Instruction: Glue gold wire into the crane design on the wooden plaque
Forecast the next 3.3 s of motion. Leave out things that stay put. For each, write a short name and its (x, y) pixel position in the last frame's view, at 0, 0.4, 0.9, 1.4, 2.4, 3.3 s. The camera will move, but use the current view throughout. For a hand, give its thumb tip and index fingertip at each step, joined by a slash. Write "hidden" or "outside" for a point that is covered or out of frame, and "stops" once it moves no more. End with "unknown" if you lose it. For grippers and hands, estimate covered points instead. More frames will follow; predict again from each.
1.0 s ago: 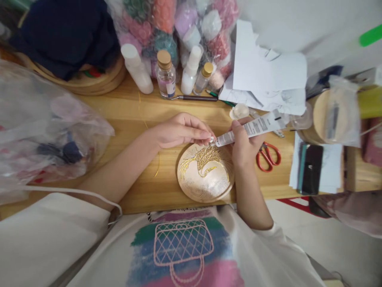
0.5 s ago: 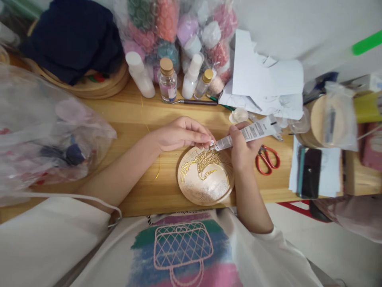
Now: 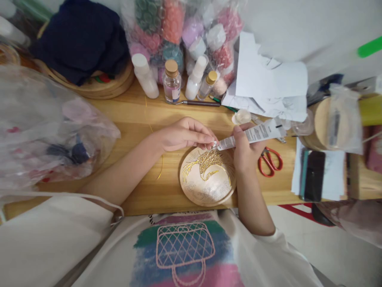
white glue tube: (251, 135) (250, 135) (250, 135) (250, 135) (248, 136) (265, 136)
small piece of gold wire: (214, 147) (214, 147) (213, 146) (213, 146) (214, 146) (221, 134)
left hand: (219, 146)/(212, 144) (219, 144)/(213, 144) (219, 144)/(213, 144) (220, 143)/(214, 143) (219, 142)/(213, 142) (225, 140)/(216, 136)
right hand: (235, 122)/(233, 137) (235, 123)/(233, 137) (235, 124)/(234, 137) (235, 125)/(234, 137) (233, 125)/(233, 138) (292, 117)/(253, 130)

